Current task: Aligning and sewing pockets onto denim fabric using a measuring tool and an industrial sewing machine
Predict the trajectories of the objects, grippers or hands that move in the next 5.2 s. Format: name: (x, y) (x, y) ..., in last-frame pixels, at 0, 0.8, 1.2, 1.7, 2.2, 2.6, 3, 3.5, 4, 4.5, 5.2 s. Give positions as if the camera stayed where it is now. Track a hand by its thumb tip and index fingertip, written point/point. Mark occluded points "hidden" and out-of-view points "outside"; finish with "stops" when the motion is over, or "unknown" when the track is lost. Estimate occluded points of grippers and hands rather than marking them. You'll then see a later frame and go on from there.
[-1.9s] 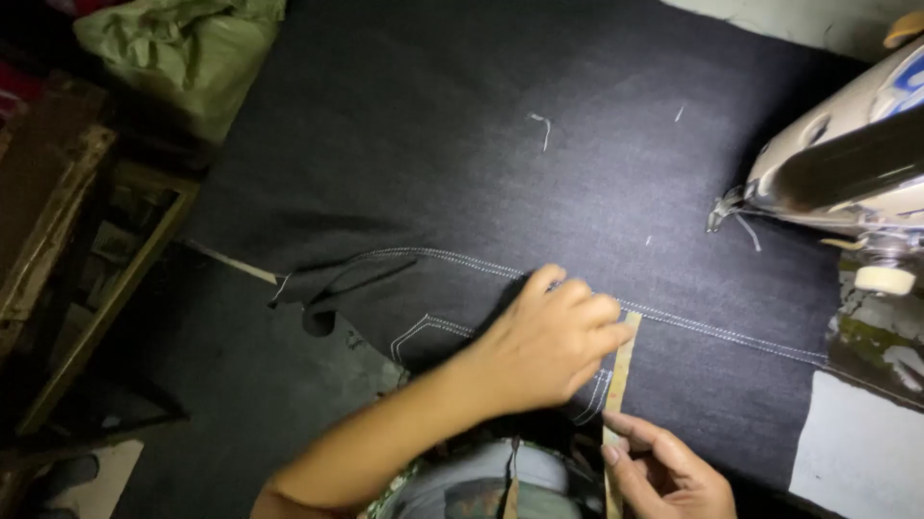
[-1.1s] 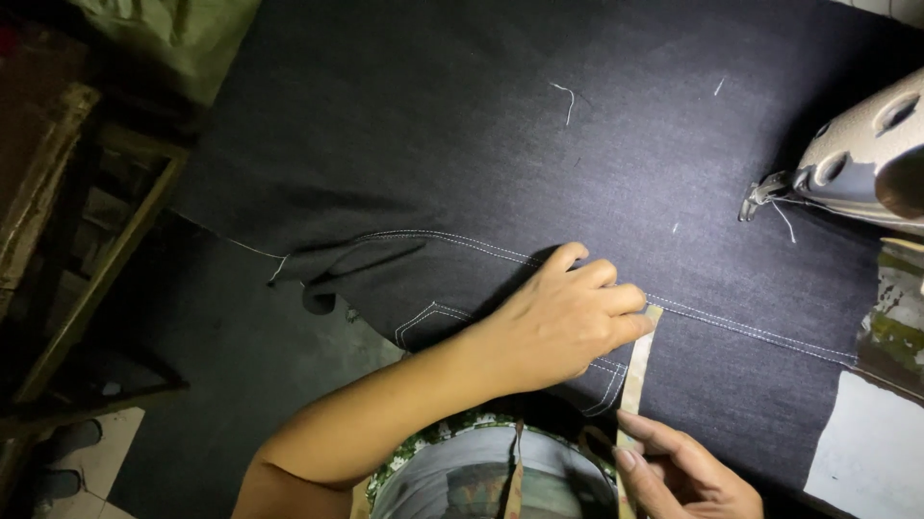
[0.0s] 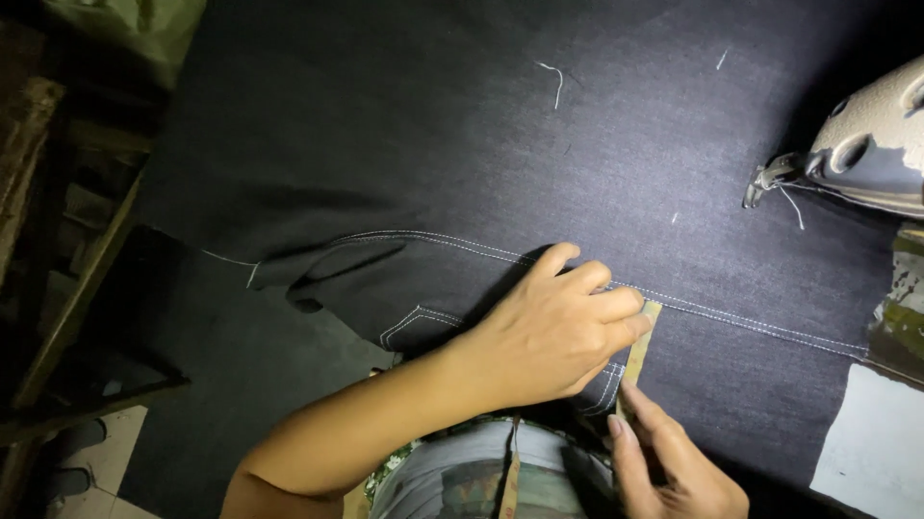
measuring tape strip: (628, 389) (629, 377) (631, 378) (633, 376) (632, 376) (632, 376) (631, 376) (631, 384) (634, 393) (635, 374) (634, 371)
left hand: (614, 332)/(645, 320) (613, 320)/(643, 314) (625, 320)/(640, 319) (622, 335)/(647, 314) (620, 323)/(645, 314) (617, 316)/(639, 316) (620, 333)/(649, 309) (644, 342)/(643, 325) (647, 341)/(649, 324) (639, 318)/(645, 323) (636, 318)/(642, 321)
right hand: (618, 420)/(621, 379) (623, 415)/(625, 376) (626, 416)/(626, 378) (628, 417)/(626, 378) (628, 416)/(625, 378) (628, 414)/(626, 377) (628, 416)/(625, 378) (628, 418)/(627, 388) (627, 429)/(635, 393) (624, 417)/(635, 380) (620, 426)/(631, 377)

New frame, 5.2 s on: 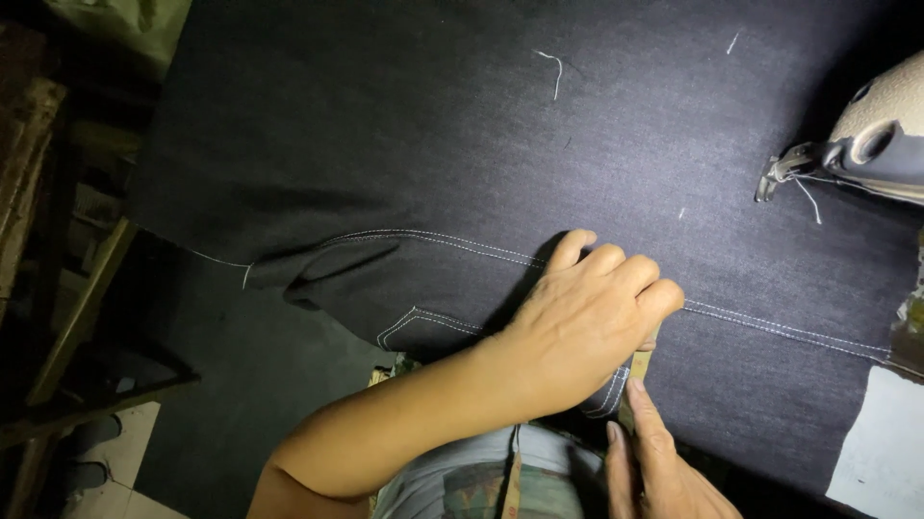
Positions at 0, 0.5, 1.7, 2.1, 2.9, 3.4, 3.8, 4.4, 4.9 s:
measuring tape strip: (637, 375) (638, 376) (648, 336) (656, 303) (647, 303) (642, 305) (649, 301) stops
left hand: (639, 320)/(645, 323) (644, 322)/(653, 324) (628, 316)/(665, 271) (636, 273)/(680, 227) (640, 273)/(676, 231) (667, 285)/(675, 214) (688, 263)/(667, 247) (687, 261)/(669, 245) (685, 252)/(668, 237)
right hand: (623, 431)/(635, 381) (626, 423)/(638, 382) (645, 379)/(652, 333) (646, 358)/(655, 306) (641, 358)/(639, 310) (638, 358)/(640, 310) (644, 350)/(642, 309) stops

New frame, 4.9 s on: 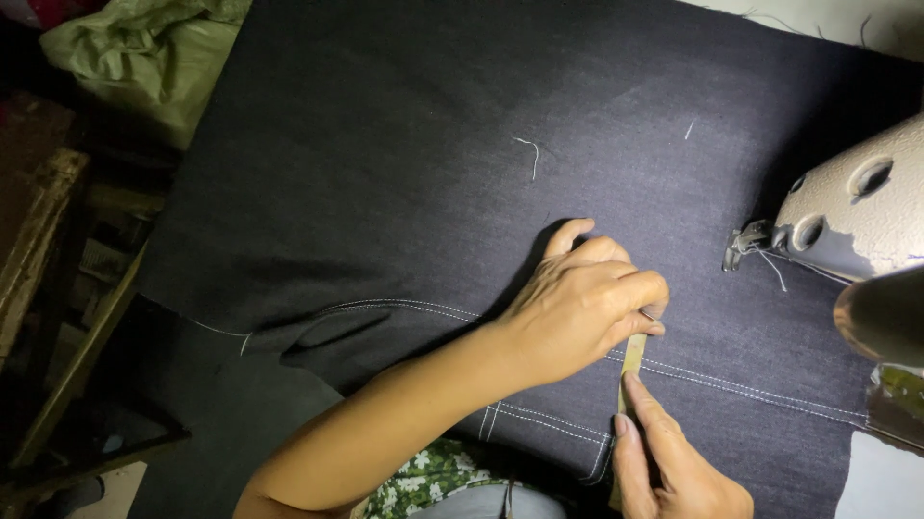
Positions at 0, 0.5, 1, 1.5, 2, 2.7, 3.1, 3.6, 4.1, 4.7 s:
measuring tape strip: (630, 372) (628, 372) (627, 393) (630, 381) (626, 392) (637, 409) (641, 411) (651, 427) (613, 432) (601, 427)
white tailor's chalk: hidden hidden hidden hidden hidden hidden hidden outside outside (641, 288)
left hand: (660, 328)/(643, 315) (651, 328)/(676, 283) (633, 333)/(629, 351) (616, 343)/(640, 334) (626, 353)/(644, 333) (645, 385)/(653, 342) (648, 388)/(656, 345) (653, 395)/(666, 352) (631, 398)/(634, 354) (616, 395)/(612, 357)
right hand: (631, 417)/(627, 377) (629, 420)/(629, 378) (627, 427)/(629, 382) (618, 434)/(613, 383) (620, 436)/(635, 368) outside outside outside outside (653, 302)/(637, 287)

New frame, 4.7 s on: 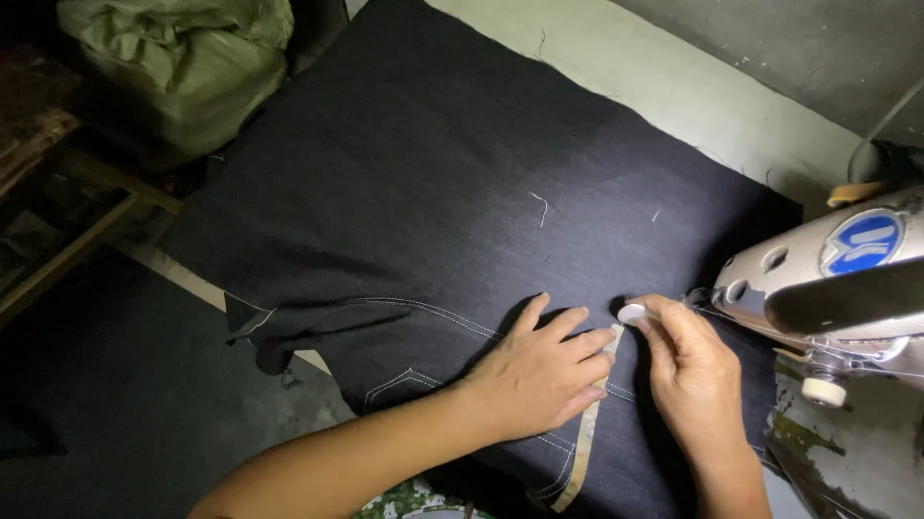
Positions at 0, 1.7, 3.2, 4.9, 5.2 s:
large dark denim garment panel: (491, 274) (548, 249) (573, 388) (589, 353) (589, 353)
white tailor's chalk: (631, 311) hidden hidden outside outside
left hand: (603, 393)/(603, 362) (576, 146)/(563, 105) (455, 327)/(449, 308) (501, 339)/(513, 298) outside
right hand: (639, 322)/(628, 310) (609, 490)/(653, 450) outside outside outside

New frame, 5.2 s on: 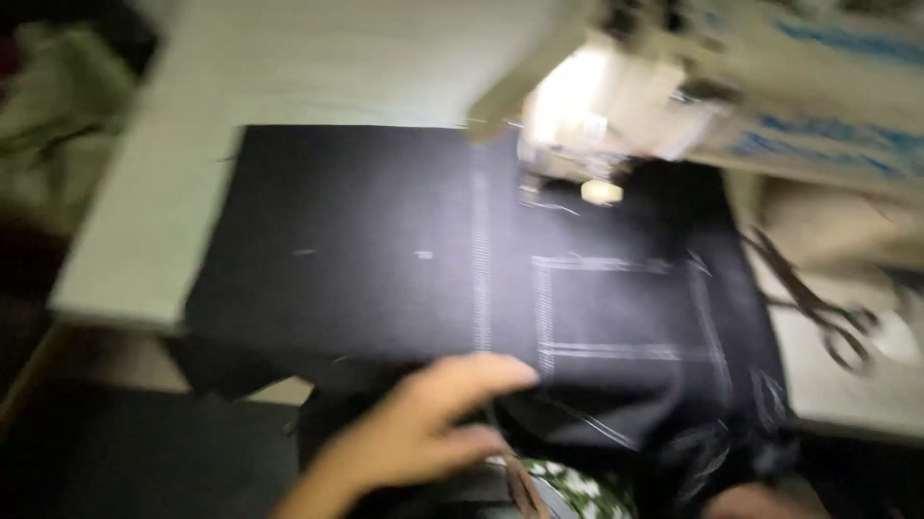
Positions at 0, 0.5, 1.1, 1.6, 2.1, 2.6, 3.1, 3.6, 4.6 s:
denim pocket piece: (729, 469) (605, 496) (629, 459) (560, 428) (430, 447) (313, 356) (322, 355) (323, 355) (318, 363)
black smartphone: outside outside outside outside outside (874, 212) (824, 210) (791, 195) (786, 196)
left hand: (494, 440)/(519, 381) (537, 481)/(540, 480) (563, 470)/(572, 464) (538, 475)/(530, 457) (334, 497)/(335, 475) (210, 323)/(203, 307) (215, 320)/(205, 309) (214, 322)/(207, 309) (209, 325)/(203, 312)
right hand: outside/(731, 511) (602, 403)/(611, 387) (602, 416)/(606, 398) (700, 397)/(690, 373) (595, 475)/(557, 417) (878, 257)/(899, 185) (856, 263)/(837, 171) (814, 249)/(804, 167) (735, 227)/(741, 224)

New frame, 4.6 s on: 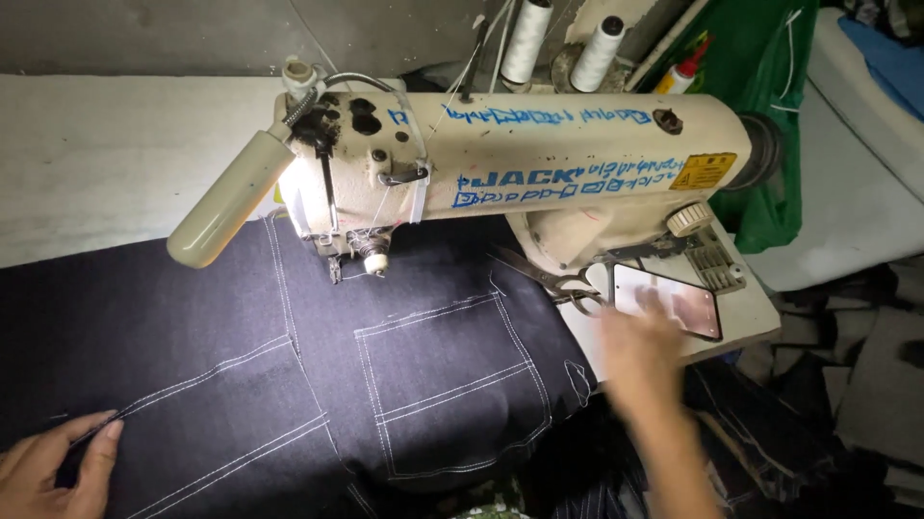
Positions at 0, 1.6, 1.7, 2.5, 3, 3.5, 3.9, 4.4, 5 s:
large dark denim garment panel: (315, 360) (315, 360) (315, 360) (315, 360) (315, 360) (303, 368) (378, 332) (365, 340) (365, 340)
denim pocket piece: (228, 464) (343, 348) (301, 425) (152, 497) (117, 480) (115, 473) (216, 383) (251, 430) (230, 429)
right hand: (605, 320)/(611, 318) (413, 378)/(401, 345) (384, 414)/(384, 343) (256, 424)/(239, 397) (226, 417)/(213, 385) unknown

